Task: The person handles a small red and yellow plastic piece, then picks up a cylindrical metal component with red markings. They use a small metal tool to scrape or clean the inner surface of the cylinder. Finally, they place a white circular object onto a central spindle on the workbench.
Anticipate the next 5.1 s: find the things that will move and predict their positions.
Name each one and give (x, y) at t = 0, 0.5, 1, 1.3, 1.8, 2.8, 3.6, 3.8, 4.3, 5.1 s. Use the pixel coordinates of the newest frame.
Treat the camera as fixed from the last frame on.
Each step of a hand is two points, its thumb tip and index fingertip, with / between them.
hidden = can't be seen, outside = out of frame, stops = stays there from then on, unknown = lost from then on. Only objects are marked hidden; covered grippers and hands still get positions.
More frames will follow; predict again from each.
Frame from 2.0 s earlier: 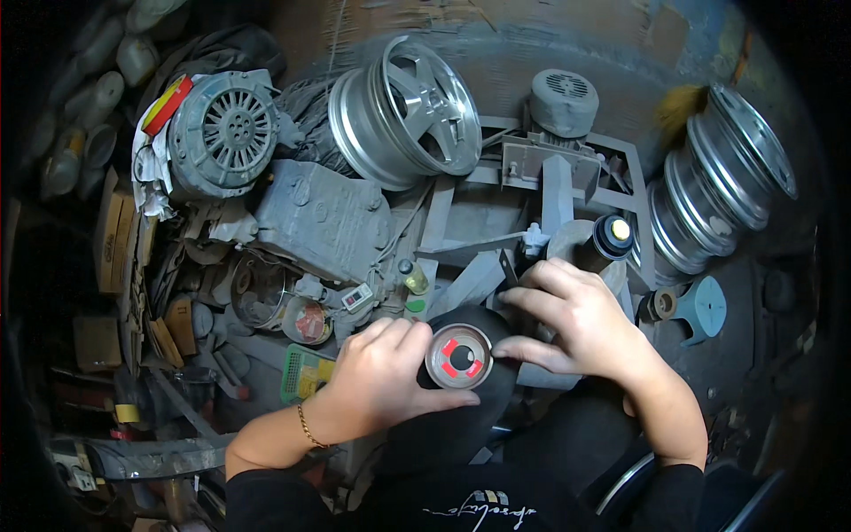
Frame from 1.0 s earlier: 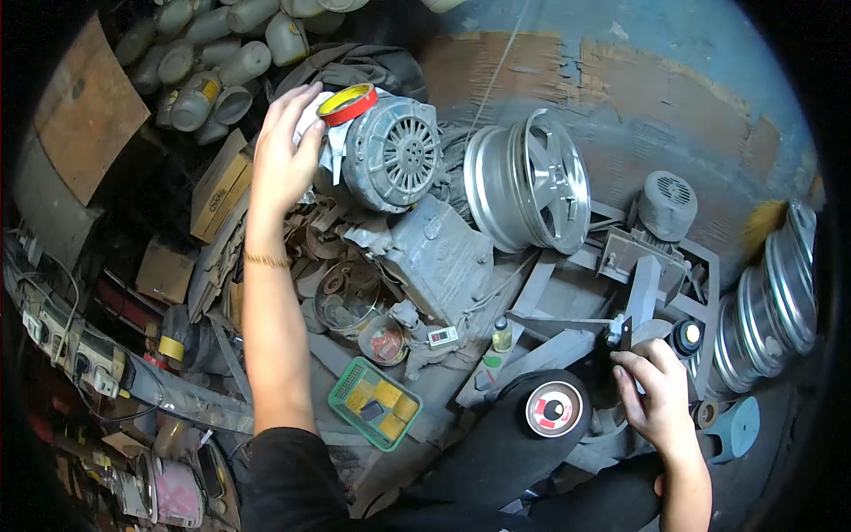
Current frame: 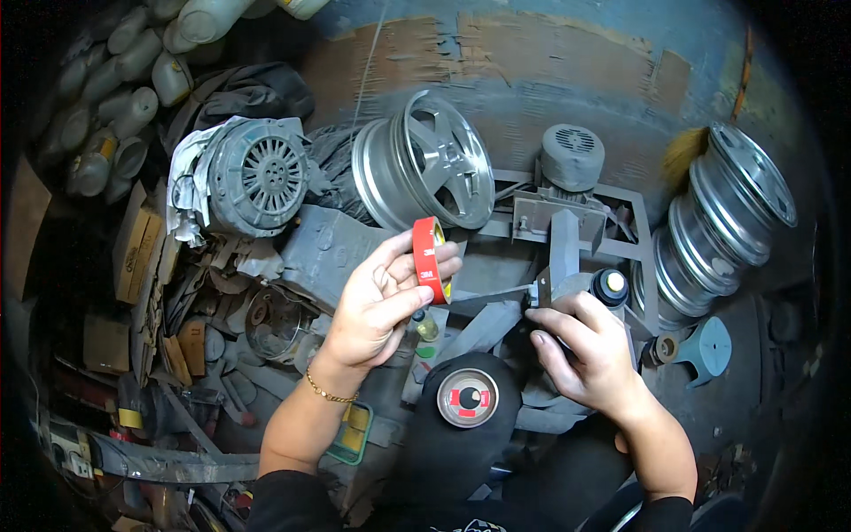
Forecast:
red tape roll with yellow core: (431, 261) (478, 290) (481, 292) (495, 294) (484, 289) (493, 291) (488, 290) (486, 286) (479, 289) (461, 287)
flat metal blade: (544, 291) (509, 286) (511, 289) (512, 290) (514, 293) hidden hidden hidden hidden (508, 308)
left hand: (427, 284)/(423, 230) (454, 268)/(449, 247) (469, 276)/(462, 251) (488, 317)/(476, 269) (481, 301)/(466, 262) (475, 325)/(463, 275) (473, 327)/(460, 277) (474, 324)/(461, 276) (472, 321)/(457, 275) (455, 314)/(435, 262)
right hand: (537, 338)/(538, 315) (495, 338)/(505, 312) (498, 336)/(504, 316) (506, 312)/(507, 309) (511, 311)/(512, 306) (526, 372)/(503, 323) (519, 369)/(498, 321) (517, 368)/(498, 320) (517, 368)/(499, 317) (525, 363)/(511, 307)

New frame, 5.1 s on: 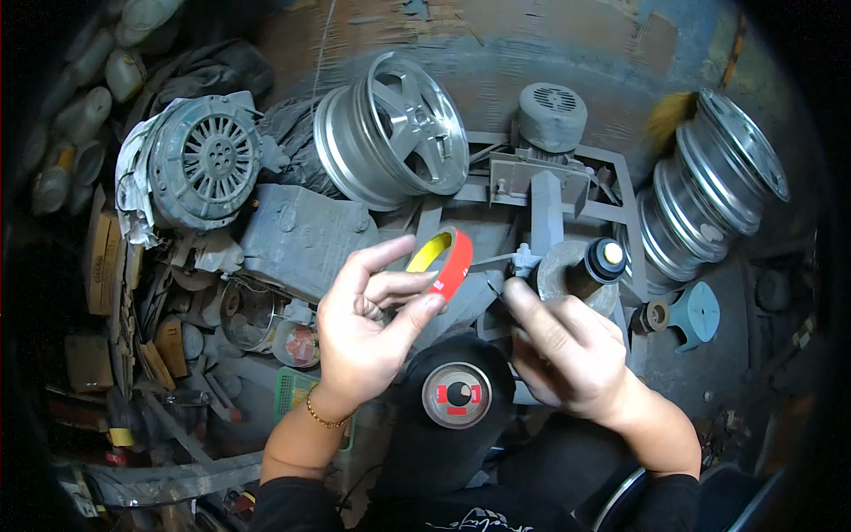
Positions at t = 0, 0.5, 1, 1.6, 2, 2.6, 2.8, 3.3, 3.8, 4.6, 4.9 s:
red tape roll with yellow core: (437, 267) (472, 296) (468, 309) (453, 308) (469, 308) (465, 305) (467, 302) (460, 290) (456, 293) (452, 292) (449, 290)
flat metal blade: (496, 291) (500, 292) (514, 281) (489, 284) (492, 281) (502, 281) (511, 268) (483, 288) (477, 291) stops
left hand: (433, 300)/(405, 241) (477, 335)/(454, 261) (484, 338)/(474, 260) (460, 326)/(443, 265) (459, 329)/(440, 268) (471, 318)/(444, 264) (472, 313)/(449, 264) (461, 306)/(436, 250) (459, 309)/(436, 251) (459, 309)/(436, 254) (451, 309)/(432, 251)
right hand: (518, 352)/(500, 292) (502, 337)/(493, 311) (505, 335)/(513, 308) (488, 334)/(490, 310) (487, 337)/(495, 314) (497, 334)/(502, 306) (501, 316)/(508, 296) (510, 332)/(492, 295) (507, 336)/(493, 286) (506, 343)/(489, 290) (507, 349)/(486, 293)

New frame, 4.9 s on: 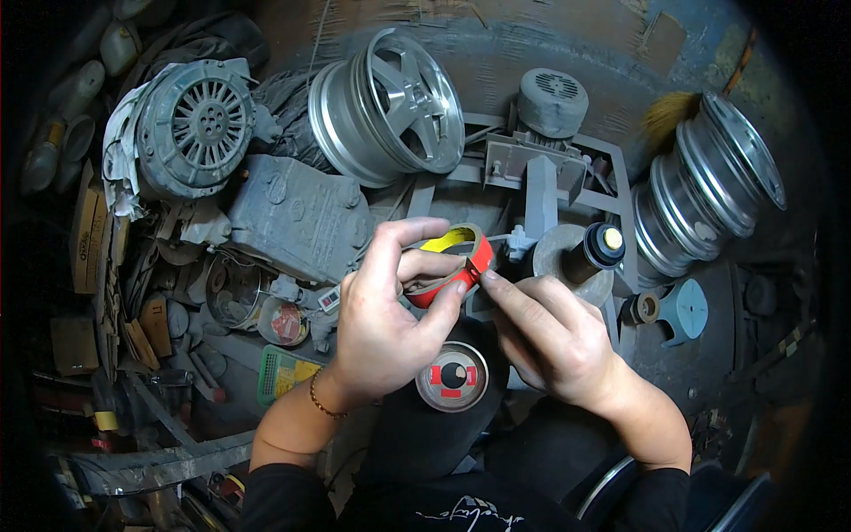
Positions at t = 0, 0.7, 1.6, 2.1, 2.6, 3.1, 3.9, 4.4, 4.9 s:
red tape roll with yellow core: (449, 265) (446, 262) (434, 245) (472, 283) (384, 187) (146, 92) (140, 103) stops
flat metal blade: (475, 270) (473, 274) (519, 266) (526, 258) (530, 276) (535, 252) (512, 279) (483, 295) (469, 309)
small piece of red tape: hidden hidden hidden hidden hidden (517, 266) (491, 299) hidden hidden
left hand: (450, 286)/(434, 223) (451, 281)/(430, 219) (430, 266)/(403, 205) (485, 308)/(464, 249) (348, 225)/(299, 196) (136, 96)/(129, 85) (480, 310)/(476, 301) (430, 366)/(432, 350) (439, 364)/(442, 351)
right hand: (506, 330)/(490, 269) (504, 335)/(490, 277) (534, 327)/(513, 276) (511, 319)/(517, 288) (538, 304)/(541, 288) (543, 266)/(525, 264) (519, 308)/(500, 290) (486, 405)/(483, 324) (479, 406)/(476, 341)

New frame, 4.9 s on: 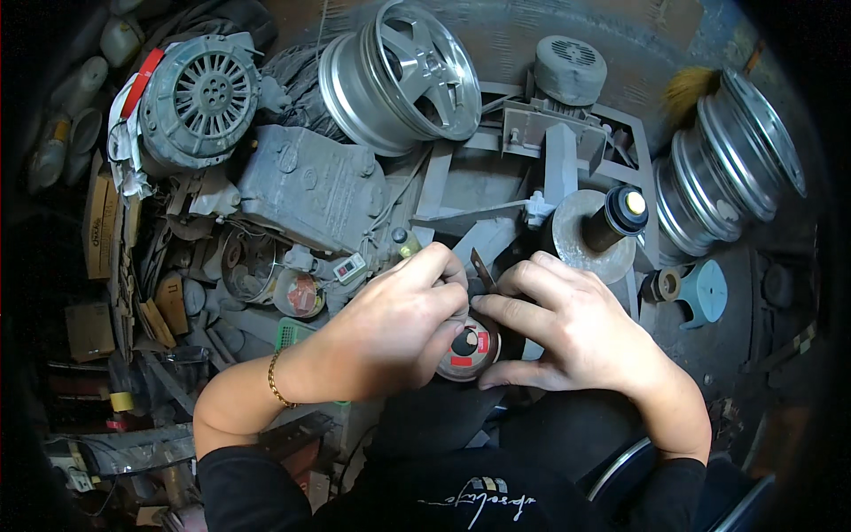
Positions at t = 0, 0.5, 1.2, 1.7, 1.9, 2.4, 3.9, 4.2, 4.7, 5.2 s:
round metal cap with red tape inside: (464, 346) (464, 346) (466, 345) (465, 345) (464, 344) (462, 342) (449, 341) (445, 339) (451, 342) (459, 338)
small piece of red tape: hidden hidden hidden hidden (466, 322) hidden hidden hidden hidden (439, 337)
left hand: (451, 331)/(454, 316) (452, 332)/(454, 320) (453, 327)/(455, 318) (449, 325)/(449, 313) (438, 320)/(453, 308) (425, 354)/(453, 330) (407, 350)/(453, 327) (410, 344)/(452, 326) (412, 353)/(447, 327) (432, 376)/(432, 286)
right hand: (493, 377)/(490, 306) (493, 378)/(490, 306) (494, 378)/(488, 305) (493, 376)/(491, 304) (493, 376)/(491, 305) (493, 379)/(486, 303) (476, 373)/(475, 304) (473, 372)/(476, 309) (479, 369)/(478, 304) (486, 374)/(491, 296)

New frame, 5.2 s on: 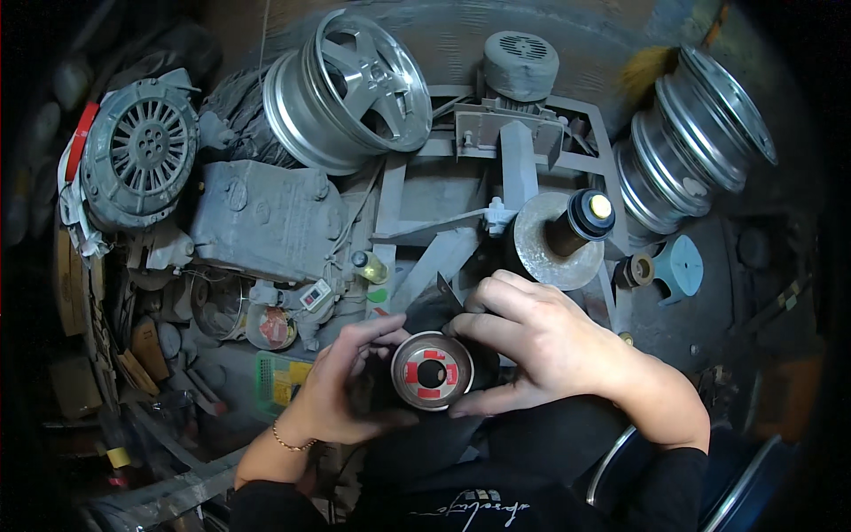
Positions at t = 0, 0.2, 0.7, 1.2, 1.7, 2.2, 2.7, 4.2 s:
round metal cap with red tape inside: (432, 371) (434, 349) (584, 200) (580, 210) (578, 211) (581, 214) (587, 215) (544, 230)
flat metal blade: (449, 294) (475, 265) (735, 264) (732, 274) (718, 263) (706, 251) (669, 224) hidden
small piece of red tape: (412, 372) (409, 346) hidden hidden hidden hidden hidden hidden
left hand: (412, 407)/(398, 321) (434, 400)/(400, 288) (576, 230)/(595, 159) (570, 238)/(583, 180) (573, 246)/(576, 182) (574, 250)/(578, 191) (580, 249)/(587, 193) (487, 173)/(543, 197)
right hand: (465, 404)/(459, 327) (466, 389)/(474, 302) (738, 271)/(735, 242) (731, 284)/(729, 255) (720, 278)/(714, 248) (705, 275)/(698, 243) (656, 249)/(662, 224) (626, 244)/(634, 218)

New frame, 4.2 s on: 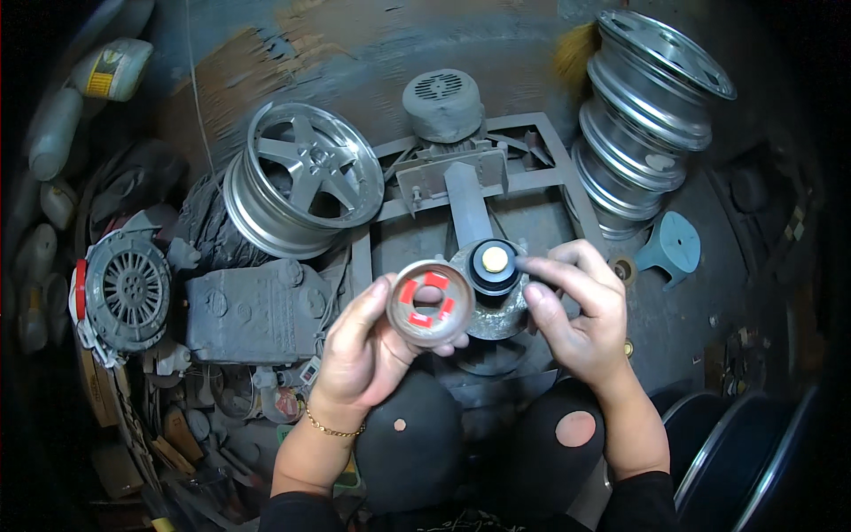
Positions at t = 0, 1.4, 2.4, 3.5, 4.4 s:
round metal cap with red tape inside: (431, 303) (427, 342) (405, 288) (441, 372) (429, 365)
flat metal blade: hidden (485, 323) (505, 306) (468, 365) (517, 343)
left hand: (358, 272)/(427, 270) (437, 400)/(447, 307) (334, 244)/(451, 319) (432, 425)/(462, 324) (426, 425)/(445, 318)
right hand: (523, 293)/(527, 262) (524, 352)/(490, 292) (521, 332)/(511, 284) (514, 378)/(481, 356) (521, 351)/(520, 331)

